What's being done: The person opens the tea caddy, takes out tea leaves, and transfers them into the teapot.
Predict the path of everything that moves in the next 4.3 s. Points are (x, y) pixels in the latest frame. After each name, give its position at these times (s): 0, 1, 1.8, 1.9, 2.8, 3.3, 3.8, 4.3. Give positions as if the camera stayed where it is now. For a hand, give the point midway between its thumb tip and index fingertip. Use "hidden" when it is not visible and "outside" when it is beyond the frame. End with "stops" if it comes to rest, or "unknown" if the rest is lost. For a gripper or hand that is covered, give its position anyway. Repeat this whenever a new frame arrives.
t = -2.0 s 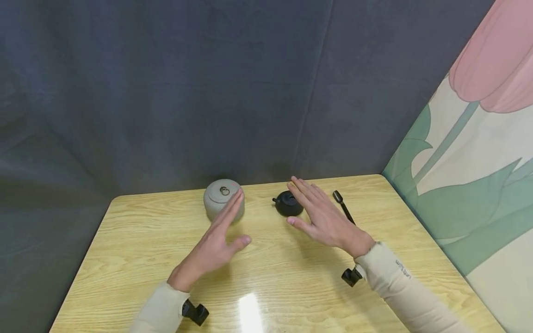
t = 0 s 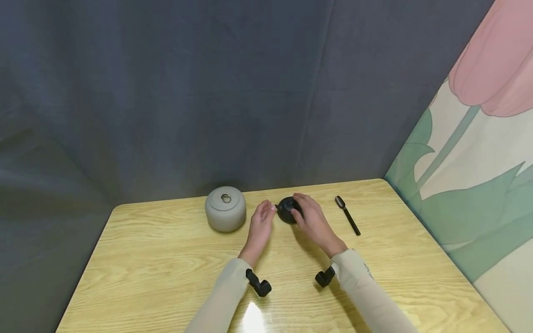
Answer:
black teapot lid: (288, 204) (288, 204) (290, 203) (290, 203) (291, 203) (294, 211) (292, 229) (294, 239)
right hand: (300, 202) (298, 202) (298, 202) (298, 202) (299, 201) (300, 213) (297, 228) (300, 238)

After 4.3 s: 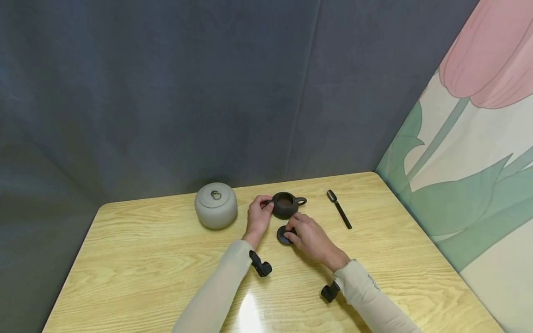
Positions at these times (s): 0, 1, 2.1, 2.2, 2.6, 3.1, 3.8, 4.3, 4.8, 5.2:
left hand: (278, 201) (279, 201) (272, 203) (273, 204) (272, 213) (258, 229) (222, 225) (205, 217) (206, 212) (210, 207)
right hand: (291, 234) (294, 234) (295, 231) (295, 232) (293, 233) (289, 237) (273, 228) (265, 225) (252, 218) (247, 208)

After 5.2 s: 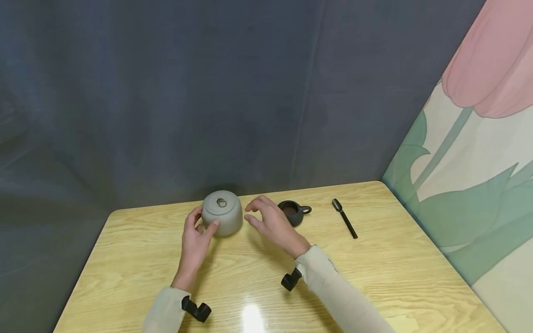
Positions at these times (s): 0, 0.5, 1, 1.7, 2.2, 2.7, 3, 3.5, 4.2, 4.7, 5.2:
right hand: (252, 215) (245, 213) (234, 207) (228, 207) (226, 206) (225, 204) (226, 201) (225, 197) stops

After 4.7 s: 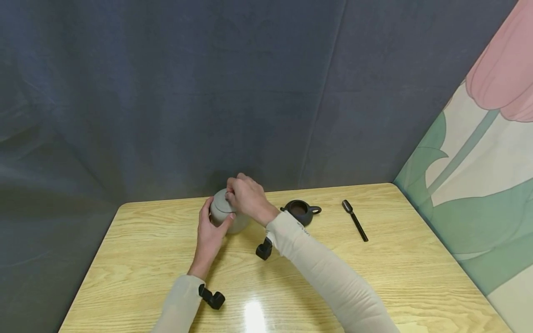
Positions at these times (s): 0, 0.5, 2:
grey tea caddy lid with ring: (227, 201) (227, 201) (226, 190)
right hand: (234, 195) (234, 194) (232, 179)

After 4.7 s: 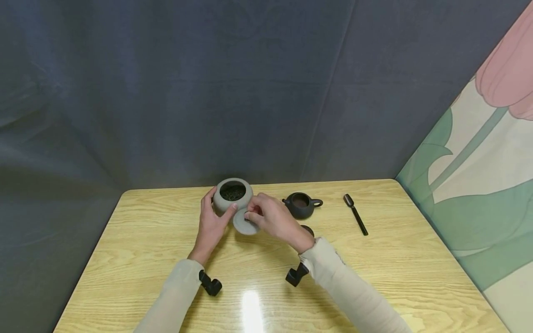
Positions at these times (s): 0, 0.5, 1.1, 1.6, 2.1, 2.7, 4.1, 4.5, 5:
grey tea caddy lid with ring: (247, 221) (246, 236) (241, 246) stops
right hand: (253, 215) (252, 229) (246, 241) (245, 244) (246, 245) (256, 250) (325, 232) (342, 230) (355, 225)

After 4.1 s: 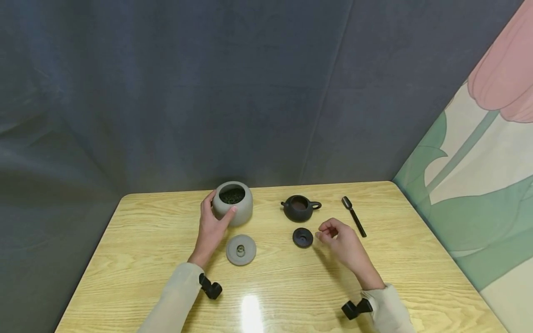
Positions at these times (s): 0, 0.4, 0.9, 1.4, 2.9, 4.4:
right hand: (324, 233) (341, 232) (354, 227) (361, 220) (360, 219) (361, 223)

